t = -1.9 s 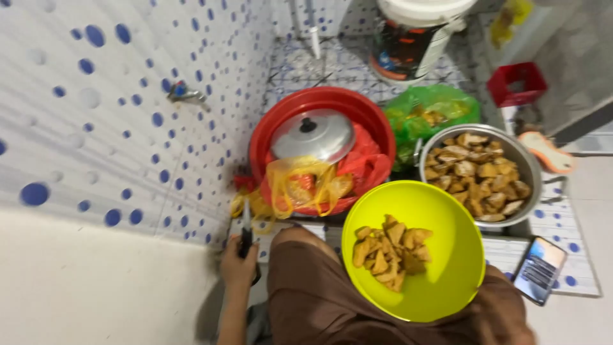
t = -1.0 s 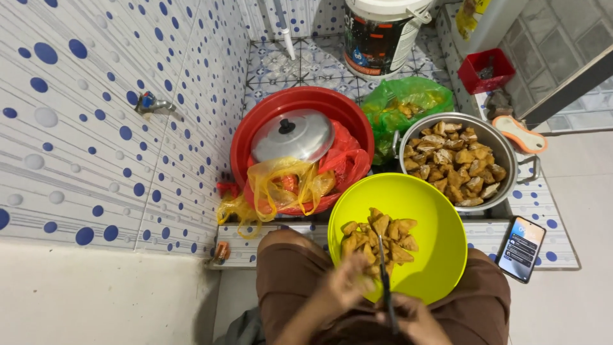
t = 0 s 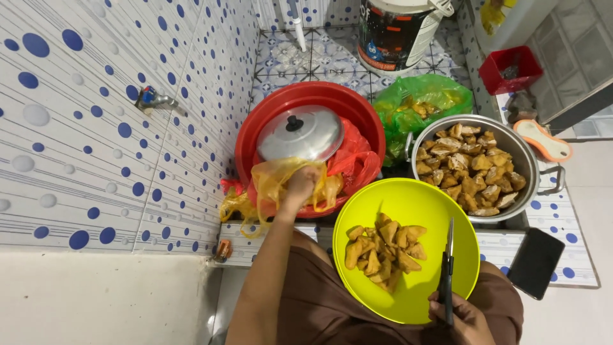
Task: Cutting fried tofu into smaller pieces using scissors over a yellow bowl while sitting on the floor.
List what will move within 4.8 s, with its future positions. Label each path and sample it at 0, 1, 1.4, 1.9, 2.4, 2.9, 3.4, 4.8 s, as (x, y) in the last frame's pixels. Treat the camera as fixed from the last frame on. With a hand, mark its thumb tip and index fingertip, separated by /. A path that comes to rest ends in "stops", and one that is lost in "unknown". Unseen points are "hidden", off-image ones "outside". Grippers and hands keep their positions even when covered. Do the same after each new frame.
black-handled scissors: (447, 268) (444, 268) (445, 274) (433, 317) (411, 340) outside outside (403, 341)
fried tofu piece: hidden hidden (295, 195) (358, 264) (366, 261) (367, 262) (371, 263) (372, 275)
left hand: (314, 176)/(321, 179) (306, 185)/(308, 184) (298, 205)/(297, 194) (355, 281)/(363, 250) (361, 278)/(365, 252) (364, 279)/(365, 253) (373, 283)/(376, 258) (377, 289)/(379, 267)
right hand: (432, 303)/(430, 302) (429, 304)/(427, 304) (431, 311)/(427, 307) outside outside outside outside outside

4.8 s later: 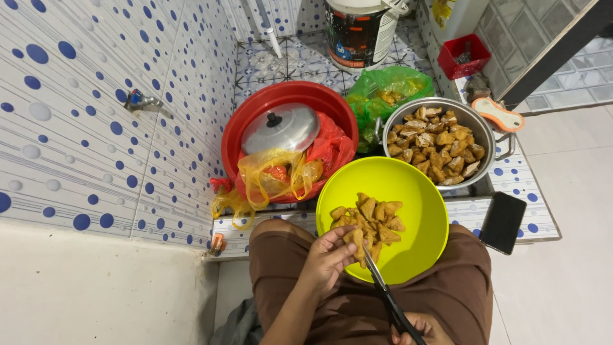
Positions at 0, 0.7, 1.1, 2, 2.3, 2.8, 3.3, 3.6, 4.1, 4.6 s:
black-handled scissors: (387, 296) (389, 293) (387, 289) (442, 257) (446, 256) (480, 246) (479, 242) (478, 244) (478, 246) (474, 239)
fried tofu piece: (356, 245) (364, 256) (362, 256) (346, 241) (369, 243) (402, 250) stops
left hand: (355, 246)/(357, 229) (362, 254)/(366, 235) (360, 253)/(363, 235) (354, 242)/(345, 226) (363, 241)/(366, 221) (281, 178)/(286, 173) (300, 180)/(299, 179) (293, 179)/(298, 179) (293, 179)/(294, 184) (295, 168)/(292, 170)
right hand: (397, 329)/(394, 339) (405, 326)/(392, 332) (399, 319)/(395, 331) (441, 273)/(429, 288) (440, 270)/(432, 283) (461, 261)/(455, 270) (463, 257)/(462, 261) (463, 257)/(453, 267) (464, 259)/(454, 268) (458, 256)/(449, 267)

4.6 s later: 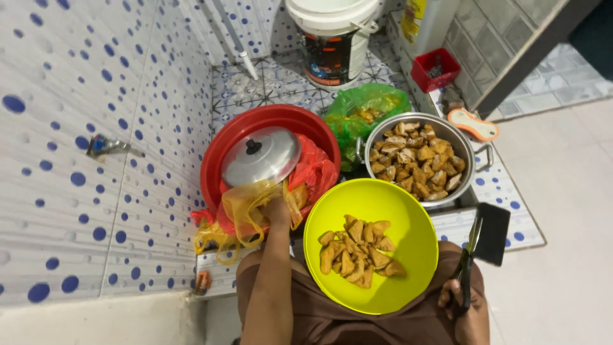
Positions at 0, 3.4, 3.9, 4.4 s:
black-handled scissors: (466, 259) (382, 331) (381, 331) (378, 323)
left hand: (280, 192)/(277, 194) (338, 279)/(335, 259) (336, 279)/(334, 262) (342, 281)/(338, 266)
right hand: (453, 278)/(444, 289) outside outside outside

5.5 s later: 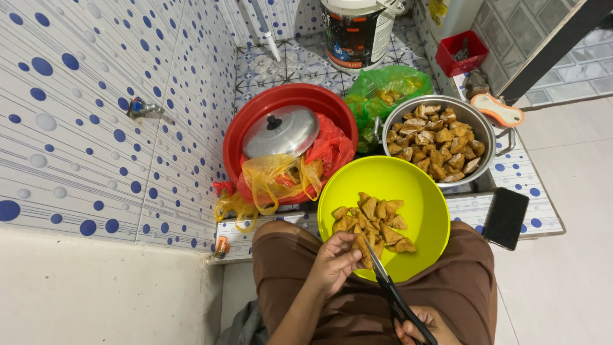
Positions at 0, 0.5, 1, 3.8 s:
black-handled scissors: (387, 284) (389, 287) (383, 283) (515, 254)
left hand: (359, 254)/(355, 241) (356, 254)/(354, 241) (349, 250)/(354, 236) (299, 166)/(299, 171)
right hand: (403, 320)/(400, 331) (409, 319)/(401, 332) (399, 315)/(401, 331) (484, 300)/(496, 262)

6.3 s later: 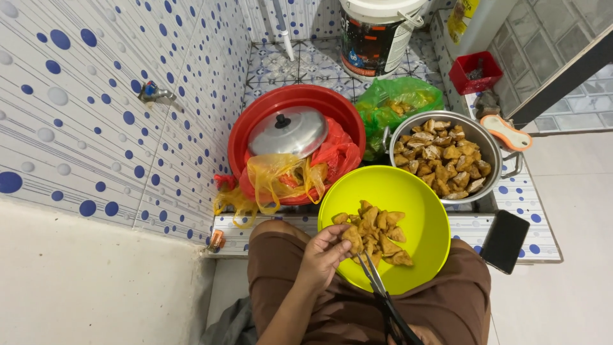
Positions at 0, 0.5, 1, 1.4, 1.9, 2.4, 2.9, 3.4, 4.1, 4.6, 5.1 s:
black-handled scissors: hidden hidden (380, 300) (384, 298) (384, 295) (388, 295) (381, 296) (415, 281) (497, 273) (503, 275) (500, 268)
fried tofu piece: (352, 240) (355, 240) (355, 242) (360, 246) (361, 248) (363, 256) (354, 256) (346, 251) hidden hidden hidden
left hand: (348, 243)/(349, 228) (352, 247)/(353, 232) (351, 248)/(351, 233) (358, 253)/(358, 239) (359, 255)/(359, 244) (362, 261)/(363, 248) (351, 260)/(355, 245) (346, 252)/(346, 238) (301, 190)/(304, 184) (305, 172)/(306, 172) (310, 175)/(307, 174)

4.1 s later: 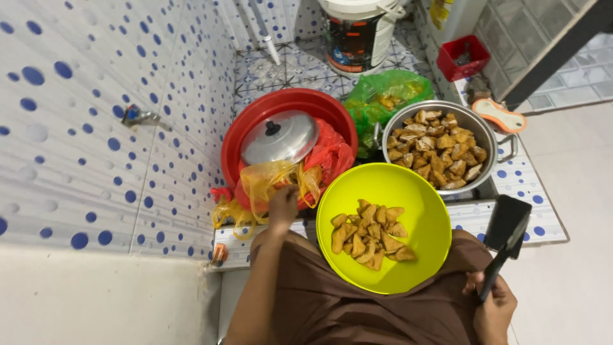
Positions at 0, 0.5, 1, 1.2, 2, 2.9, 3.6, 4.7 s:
black-handled scissors: (500, 259) (506, 261) (502, 254) (504, 253) (509, 258) (432, 279) (390, 313) (383, 313)
left hand: (296, 193)/(299, 187) (299, 174)/(301, 175) (304, 177)/(301, 176) (299, 181)/(298, 181) (283, 189)/(279, 191) (339, 254)/(339, 242) (339, 254)/(341, 239) (344, 256)/(342, 239)
right hand: (480, 273)/(471, 285) (483, 272)/(473, 280) (479, 268)/(469, 280) (481, 269)/(472, 279) (486, 270)/(475, 279) (435, 314)/(428, 317) outside outside

